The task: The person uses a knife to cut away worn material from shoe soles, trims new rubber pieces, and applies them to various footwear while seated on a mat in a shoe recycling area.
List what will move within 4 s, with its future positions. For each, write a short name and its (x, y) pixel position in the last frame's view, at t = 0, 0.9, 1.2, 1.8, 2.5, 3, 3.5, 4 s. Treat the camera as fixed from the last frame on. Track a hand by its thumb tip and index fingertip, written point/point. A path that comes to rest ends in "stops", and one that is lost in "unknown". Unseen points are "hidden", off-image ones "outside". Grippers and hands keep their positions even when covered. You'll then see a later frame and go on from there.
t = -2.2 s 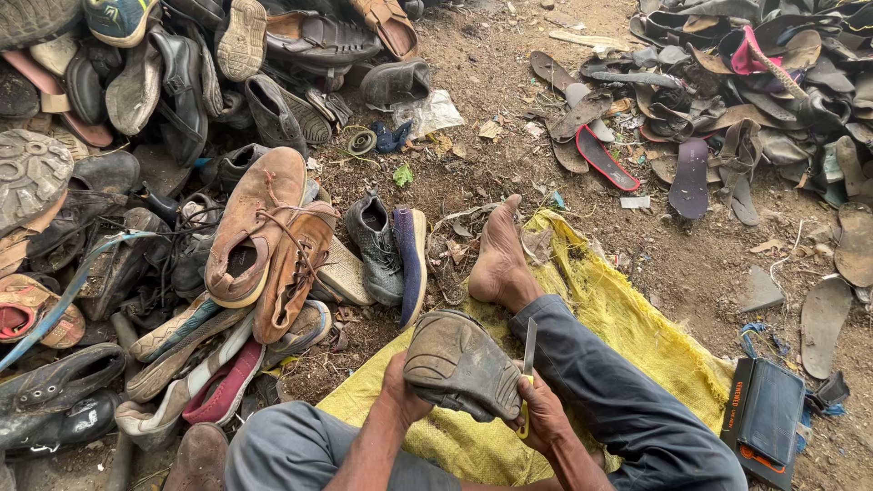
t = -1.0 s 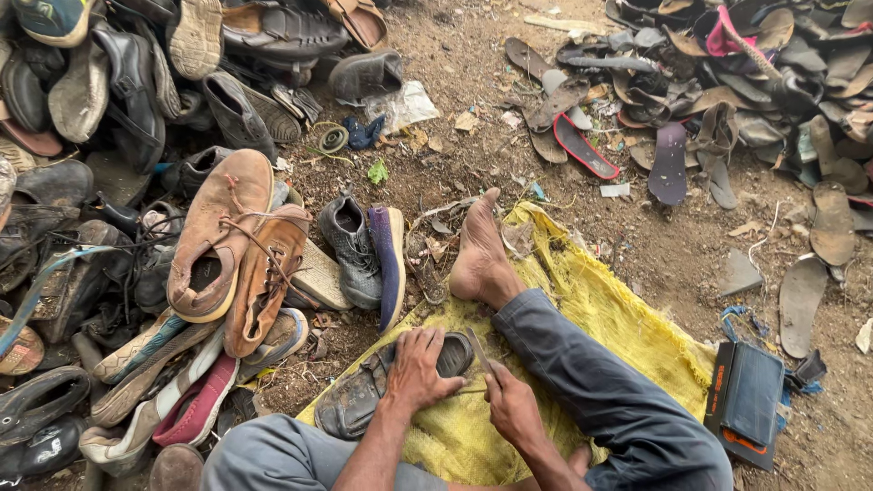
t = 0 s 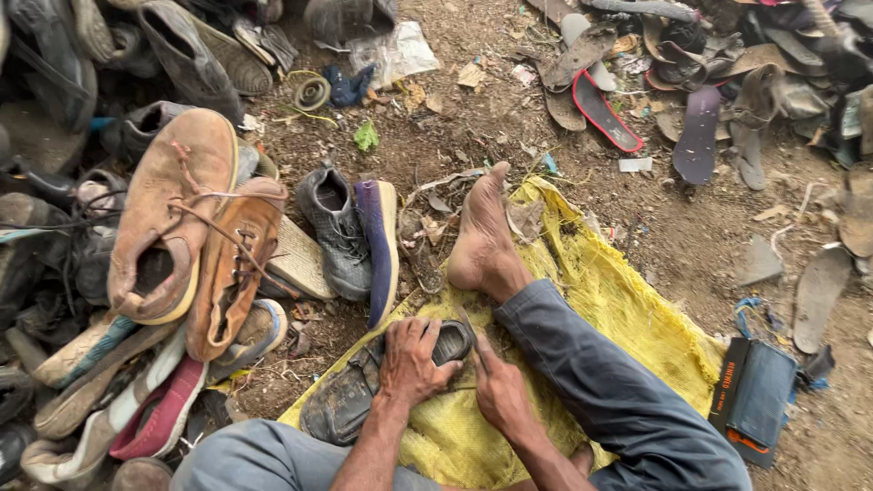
yellow-handled knife: (475, 344) (476, 364) (481, 372) (470, 431) (472, 349) (454, 327) (450, 337) (456, 357)
worn black strap shoe: (375, 382) (371, 383) (370, 383) (372, 381) (381, 366) (388, 354) (392, 355) (401, 342)
left hand: (457, 369)/(434, 319) (453, 364)/(431, 322) (452, 365)/(432, 323) (450, 345)/(428, 309) (458, 315)/(432, 326) (441, 296)/(427, 318) (429, 288)/(419, 307) (431, 277)/(425, 295)
right hand: (480, 363)/(480, 338) (475, 385)/(475, 350) (477, 370)/(478, 369) (484, 408)/(482, 397) (474, 359)/(473, 344) (454, 332)/(454, 325) (455, 348)/(455, 338) (458, 371)/(462, 367)

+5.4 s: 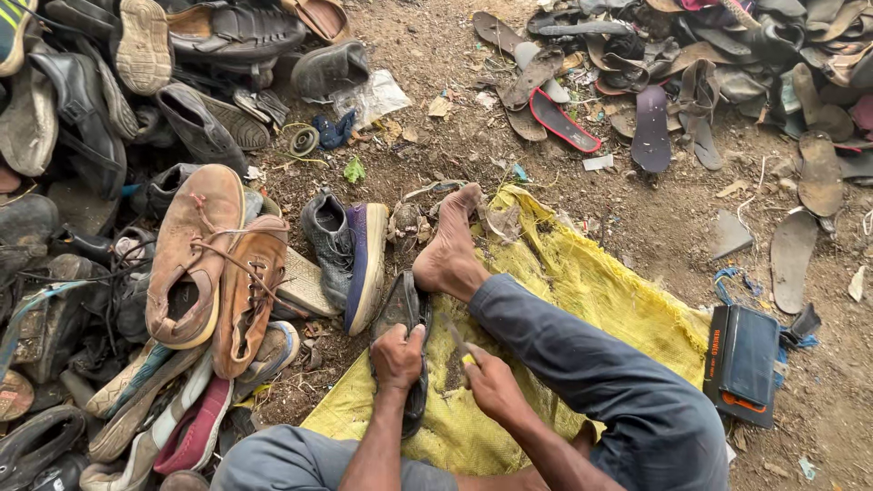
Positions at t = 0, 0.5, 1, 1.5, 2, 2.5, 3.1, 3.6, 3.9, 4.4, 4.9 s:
yellow-handled knife: (464, 353) (437, 344) (442, 391) (448, 440) (450, 440) (476, 410) (445, 383) (445, 430) (461, 425) (461, 446) (491, 425)
worn black strap shoe: (404, 348) (406, 348) (410, 354) (406, 365) (400, 351) (411, 334) (405, 337) (408, 344) (425, 333) (415, 325) (431, 320)
left hand: (417, 327)/(408, 347) (422, 324)/(406, 346) (410, 331)/(389, 343) (399, 335)/(379, 347) (439, 385)/(421, 390) (454, 373)/(444, 384) (434, 383)/(428, 395) (425, 385)/(423, 390) (444, 376)/(440, 379) (401, 346)/(410, 345) (410, 357)/(408, 348)
right hand: (468, 360)/(465, 344) (434, 343)/(442, 354) (423, 255)/(428, 264) (452, 426)/(457, 434) (453, 446)/(457, 444) (480, 422)/(473, 416) (445, 389)/(459, 399) (450, 374)/(469, 374) (443, 223)/(460, 233) (432, 214)/(473, 199) (460, 204)/(459, 228)

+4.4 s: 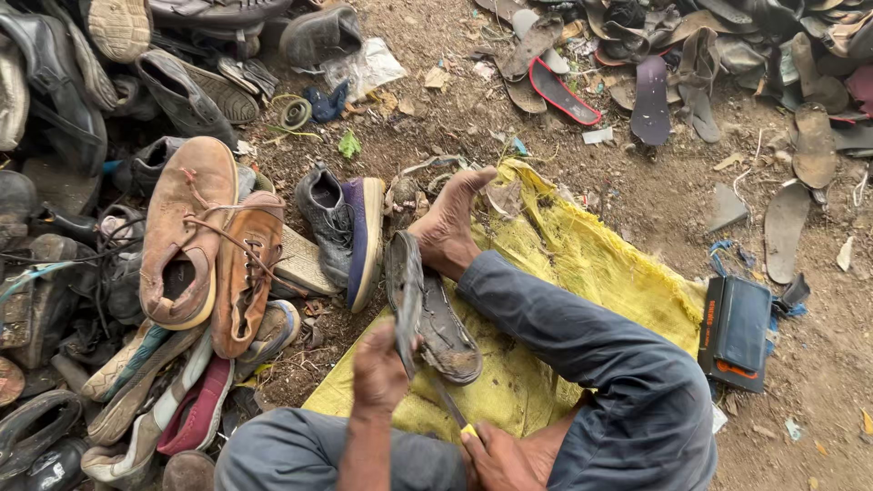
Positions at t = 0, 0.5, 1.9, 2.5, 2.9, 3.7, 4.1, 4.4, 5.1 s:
yellow-handled knife: (461, 420) (490, 399) (440, 310) (443, 369) (432, 408) (403, 481) (497, 439) (462, 320) (496, 330)
worn black strap shoe: (413, 303) (428, 297) (389, 335) (397, 332) (410, 345) (396, 328) (336, 337) (424, 371) hidden
dark gray shoe sole: (447, 334) (447, 334) (447, 334) (447, 334) (447, 334) (447, 334) (447, 334) (456, 347) (471, 368)
left hand: (399, 324)/(409, 323) (409, 334)/(406, 326) (423, 308)/(415, 316) (419, 306)/(411, 314) (418, 303)/(412, 316) (388, 285)/(395, 295) (301, 303)/(317, 305) (371, 330)/(397, 332) (451, 372)/(444, 372)
right hand: (429, 189)/(470, 173) (458, 179)/(455, 204) (465, 184)/(456, 200) (459, 187)/(452, 200) (449, 191)/(444, 201) (435, 201)/(435, 205) (445, 284)/(452, 271) (457, 358)/(461, 329) (477, 359)/(479, 360)

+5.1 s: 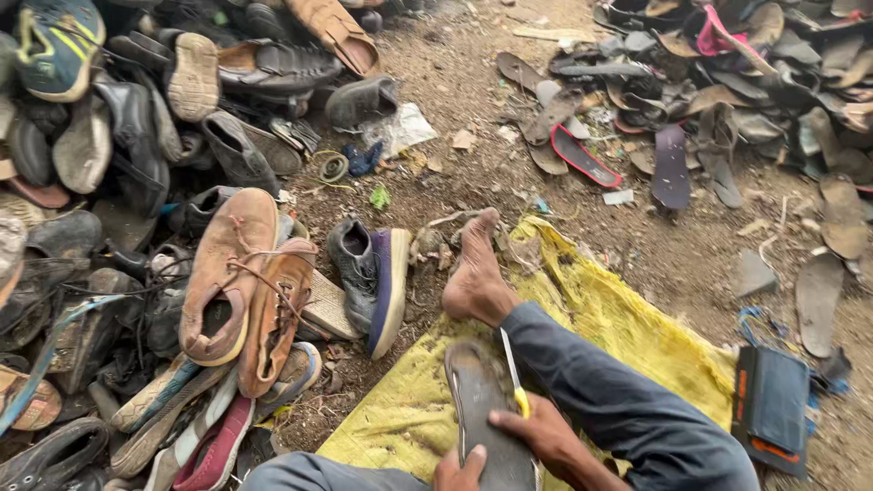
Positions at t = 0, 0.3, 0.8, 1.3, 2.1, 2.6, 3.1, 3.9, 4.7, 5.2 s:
yellow-handled knife: (517, 385) (561, 346) (499, 337) (495, 348) (469, 373) (465, 384) (440, 352) (409, 446) (544, 385) (488, 353)
dark gray shoe sole: (491, 423) (572, 414) hidden hidden hidden hidden hidden hidden hidden hidden
purple slip-on shoe with cream sole: (387, 289) (387, 289) (418, 327) (448, 409) (427, 346) (434, 331) (436, 325) (438, 333) (477, 321) (488, 308)
left hand: (470, 427)/(463, 427) (369, 368)/(372, 372) (461, 386)/(460, 396) (431, 414)/(432, 383) (430, 363)/(428, 371) (441, 357)/(437, 361) (434, 348)/(430, 350) (417, 343)/(419, 350) (480, 364)/(478, 373) (493, 360)/(490, 360)
right hand: (497, 414)/(499, 415) (564, 351)/(561, 347) (479, 352)/(483, 371) (488, 378)/(496, 374) (474, 388)/(483, 387) (474, 407)/(480, 411) (448, 371)/(452, 389) (477, 236)/(466, 255) (517, 233)/(493, 253) (541, 227)/(508, 250)

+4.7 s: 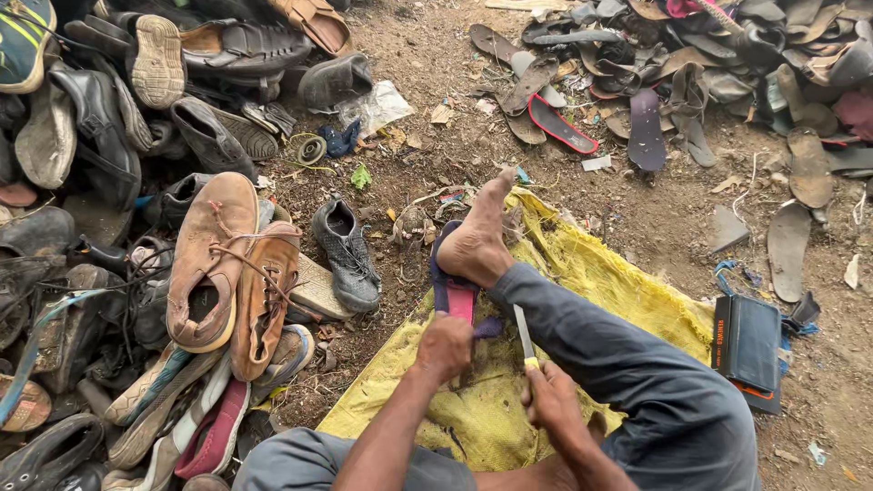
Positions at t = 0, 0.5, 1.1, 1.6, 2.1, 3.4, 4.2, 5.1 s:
yellow-handled knife: (528, 349) (472, 323) (457, 356) (448, 308) (553, 312) (470, 347) (435, 343) (518, 363)
pink insole: (460, 301) (460, 301) (460, 301) (450, 296) (505, 298) (674, 66) stops
left hand: (466, 334)/(464, 344) (477, 329)/(474, 329) (457, 306)/(454, 306) (426, 336)/(434, 330) (434, 347)/(441, 341) (466, 315)/(470, 319) (443, 282)/(444, 292) (450, 322)/(452, 326)
right hand: (493, 201)/(472, 223) (517, 193)/(487, 219) (520, 170)/(485, 213) (449, 325)/(451, 323) (525, 307)/(523, 330) (467, 359)/(458, 372) (516, 168)/(460, 195) (504, 190)/(480, 207)

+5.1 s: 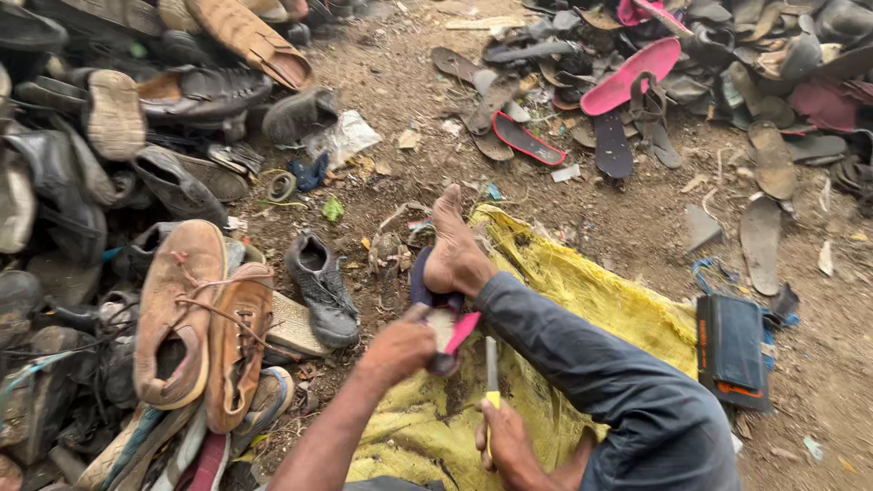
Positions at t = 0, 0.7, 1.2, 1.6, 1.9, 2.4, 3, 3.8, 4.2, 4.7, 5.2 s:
yellow-handled knife: (492, 386) (467, 365) (452, 346) (432, 317) (431, 329) (419, 335) (435, 389) (436, 378) (418, 356) (416, 374) (427, 392)
purple slip-on shoe with cream sole: (439, 311) (393, 385) (396, 352) (395, 343) (399, 343) (396, 347) (392, 346) (385, 359) (382, 352) (385, 352) (393, 346)
left hand: (423, 350)/(426, 353) (425, 339)/(417, 338) (412, 302)/(408, 310) (409, 302)/(411, 307) (395, 300)/(396, 304) (375, 310)/(372, 311) (420, 364)/(398, 352) (407, 358)/(393, 355) (399, 348)/(400, 355) (400, 344)/(403, 346) (396, 343)/(398, 346)
right hand: (462, 213)/(442, 231) (465, 379)/(457, 384) (458, 349)/(452, 353) (435, 321)/(439, 327) (438, 333)/(439, 339) (418, 253)/(420, 265) (417, 266)/(418, 276) (439, 384)/(442, 387) (421, 363)/(429, 370) (418, 379)/(426, 388) (414, 362)/(426, 363)

